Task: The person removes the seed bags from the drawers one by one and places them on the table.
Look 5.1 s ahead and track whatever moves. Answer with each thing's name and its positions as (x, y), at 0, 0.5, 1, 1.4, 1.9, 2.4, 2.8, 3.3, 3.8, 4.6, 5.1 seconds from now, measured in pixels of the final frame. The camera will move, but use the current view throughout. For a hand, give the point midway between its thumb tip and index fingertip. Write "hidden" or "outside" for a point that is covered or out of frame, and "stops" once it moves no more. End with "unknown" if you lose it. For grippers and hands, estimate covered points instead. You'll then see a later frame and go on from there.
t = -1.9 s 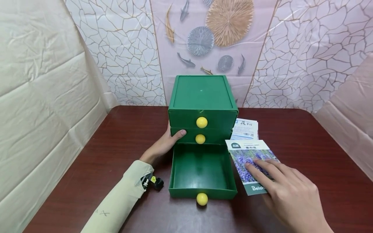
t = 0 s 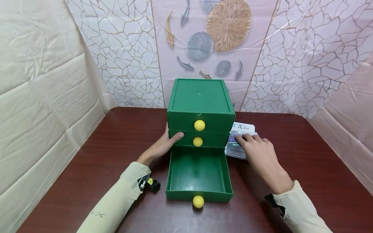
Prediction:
right hand: (244, 139) (239, 142) (236, 148) (237, 149) (238, 148) (236, 154) (226, 161) (207, 183) (198, 205) (196, 204) (196, 202)

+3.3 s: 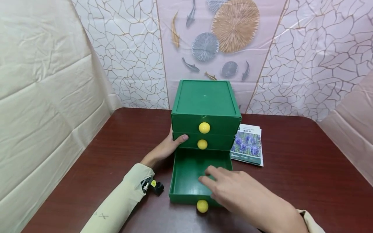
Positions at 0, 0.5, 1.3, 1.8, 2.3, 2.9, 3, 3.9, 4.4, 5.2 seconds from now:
green drawer with yellow knob: (202, 177) (202, 177) (203, 177) (203, 177) (204, 174) (202, 164) (202, 162) (202, 156) stops
right hand: (211, 188) (203, 209) (200, 208) (200, 207) (201, 200) (202, 184) (203, 182) (205, 166) (206, 163) (202, 164)

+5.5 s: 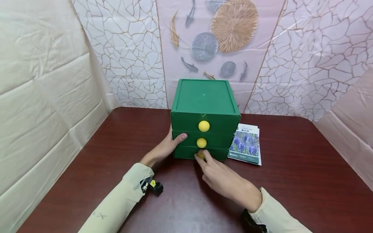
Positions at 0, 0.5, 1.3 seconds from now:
right hand: (202, 164) (204, 162) (208, 158)

